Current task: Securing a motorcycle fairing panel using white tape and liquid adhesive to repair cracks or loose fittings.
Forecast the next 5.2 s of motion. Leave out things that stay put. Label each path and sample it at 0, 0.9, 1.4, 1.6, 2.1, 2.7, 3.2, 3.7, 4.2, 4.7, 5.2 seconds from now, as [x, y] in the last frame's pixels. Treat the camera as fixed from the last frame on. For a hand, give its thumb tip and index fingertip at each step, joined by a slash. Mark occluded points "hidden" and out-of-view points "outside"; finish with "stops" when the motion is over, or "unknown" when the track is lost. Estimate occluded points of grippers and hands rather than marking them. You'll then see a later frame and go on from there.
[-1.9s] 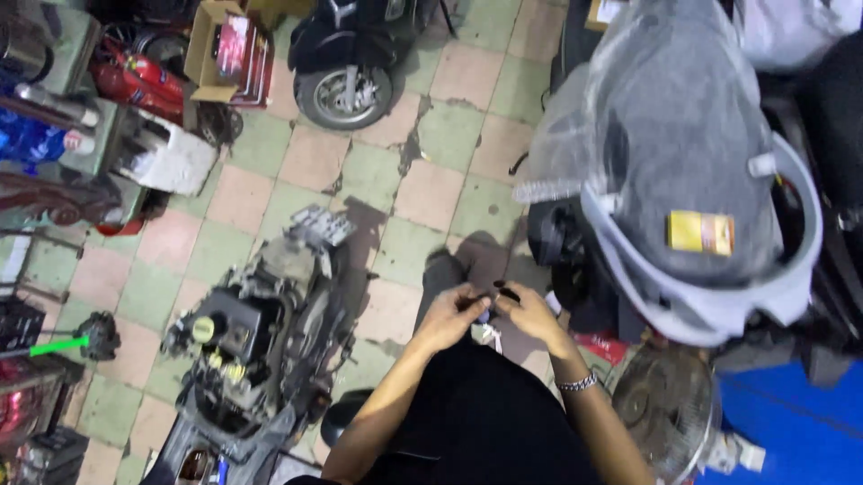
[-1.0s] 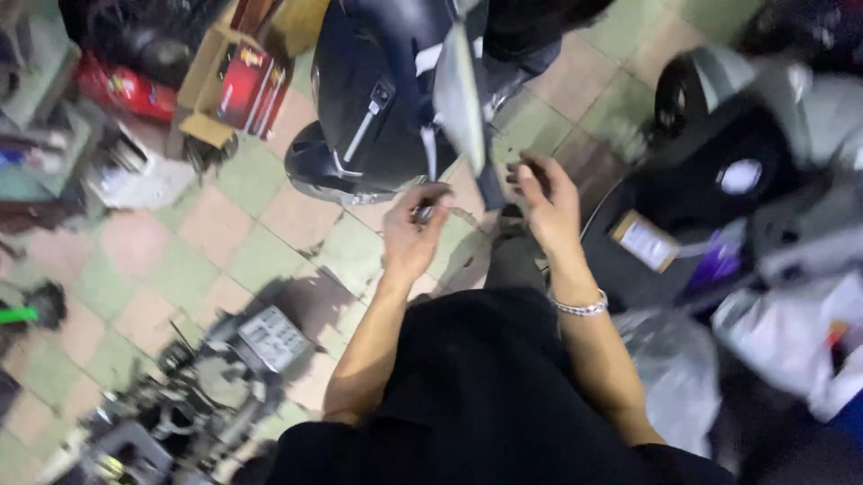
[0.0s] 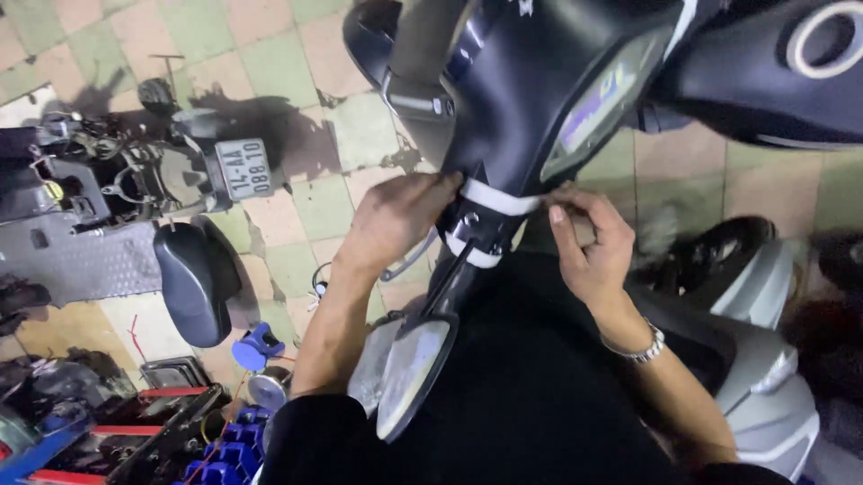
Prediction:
white tape strip: [500, 201] [519, 207] [515, 211] [517, 212] [535, 221] [581, 216] [616, 277] [637, 248] hidden hidden hidden
white tape strip: [684, 22] [684, 22] [684, 22] [684, 22] [684, 22] [684, 22] [684, 22] [684, 22] [684, 22] outside outside
left hand: [453, 193]/[459, 187] [469, 189]/[479, 170] [425, 203]/[426, 198] [430, 207]/[429, 201] [433, 208]/[430, 203] [423, 252]/[416, 247] [632, 283]/[621, 252] [660, 257]/[656, 225] [634, 148]/[645, 135] [636, 160]/[646, 146] [640, 153]/[650, 137]
right hand: [553, 207]/[556, 197] [524, 217]/[515, 221] [526, 231]/[516, 243] [527, 233]/[519, 242] [553, 245]/[548, 249] [625, 240]/[620, 249] [653, 270]/[641, 272] [644, 255]/[624, 213] [673, 60]/[684, 45] [662, 51]/[676, 43] [669, 48]/[678, 45]

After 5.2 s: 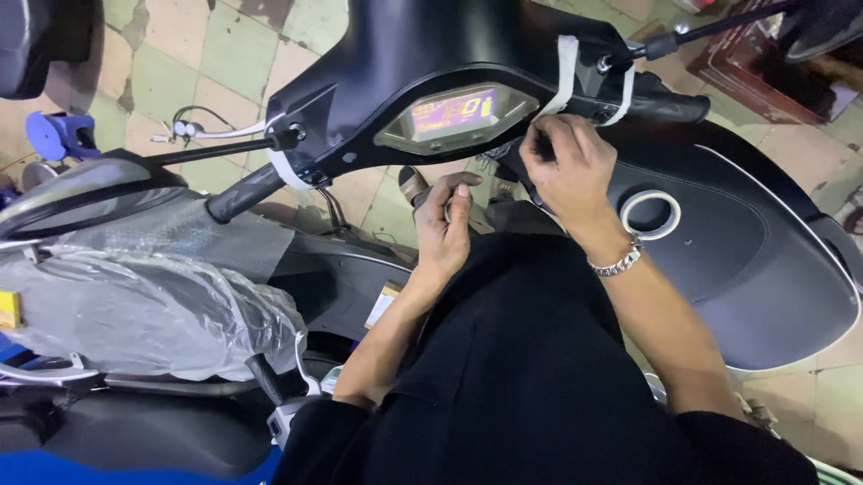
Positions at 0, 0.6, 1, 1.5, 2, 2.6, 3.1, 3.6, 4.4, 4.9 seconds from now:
white tape strip: [565, 75] [566, 73] [565, 72] [569, 58] [531, 137] [496, 208] hidden hidden hidden hidden
left hand: [462, 183]/[478, 178] [448, 182]/[462, 176] [458, 180]/[472, 173] [444, 185]/[458, 179] [459, 179]/[474, 176] [490, 188]/[494, 210] [383, 211]/[361, 182] [392, 192]/[377, 154] [357, 167]/[369, 172] [354, 156]/[369, 171]
right hand: [536, 124]/[539, 125] [573, 124]/[578, 127] [562, 110]/[575, 114] [600, 86]/[610, 92] unknown

